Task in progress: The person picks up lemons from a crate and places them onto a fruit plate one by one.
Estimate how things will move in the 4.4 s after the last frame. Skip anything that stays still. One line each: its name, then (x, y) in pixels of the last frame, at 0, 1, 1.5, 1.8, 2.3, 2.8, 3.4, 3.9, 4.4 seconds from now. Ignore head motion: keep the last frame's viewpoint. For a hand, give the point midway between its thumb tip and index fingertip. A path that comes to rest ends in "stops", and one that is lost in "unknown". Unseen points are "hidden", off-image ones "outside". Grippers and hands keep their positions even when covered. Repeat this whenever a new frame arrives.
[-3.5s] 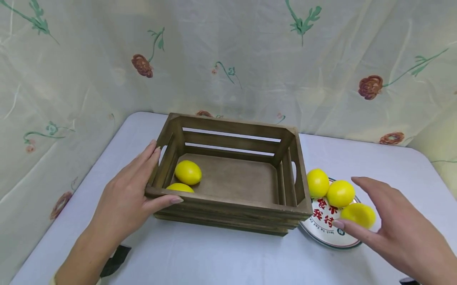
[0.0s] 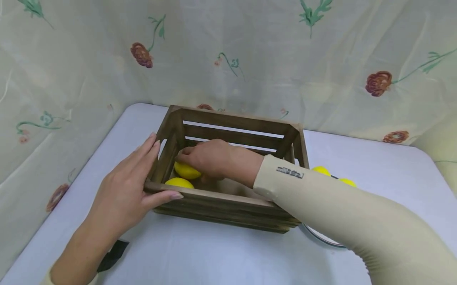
yellow lemon: (188, 169) (197, 175) (200, 176) (201, 177) (203, 178) (201, 169) (217, 162) (255, 153) hidden
right hand: (198, 169) (205, 173) (207, 172) (206, 173) (211, 175) (208, 171) (224, 165) (251, 162) unknown

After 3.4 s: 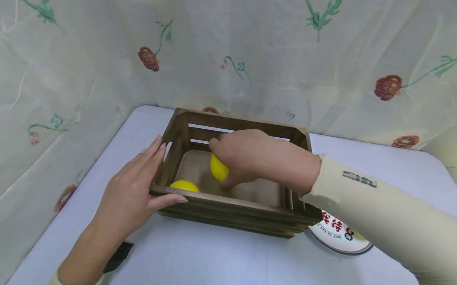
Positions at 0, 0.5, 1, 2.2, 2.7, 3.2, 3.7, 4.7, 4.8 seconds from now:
yellow lemon: (222, 166) (261, 160) hidden (328, 213) (326, 216) (328, 216) (323, 222) stops
right hand: (229, 168) (256, 168) unknown

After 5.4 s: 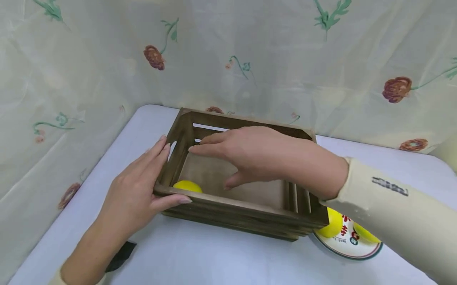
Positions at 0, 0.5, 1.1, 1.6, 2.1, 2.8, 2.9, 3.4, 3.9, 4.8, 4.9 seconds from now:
yellow lemon: (188, 188) (188, 188) (191, 190) (199, 192) (200, 192) (202, 191) (202, 191) (207, 188) (209, 188) (207, 182) (209, 181)
right hand: (215, 168) (198, 181) (195, 186) (207, 189) (208, 188) (209, 187) (208, 187) (214, 182) (216, 183) (214, 177) (217, 176)

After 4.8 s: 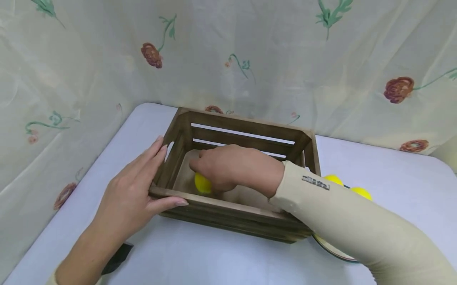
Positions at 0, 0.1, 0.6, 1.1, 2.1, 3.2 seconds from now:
yellow lemon: (205, 183) (207, 182) (230, 170) (290, 191) (360, 235) (346, 236)
right hand: (213, 178) (215, 177) (239, 172) (290, 195) (348, 233) (342, 221)

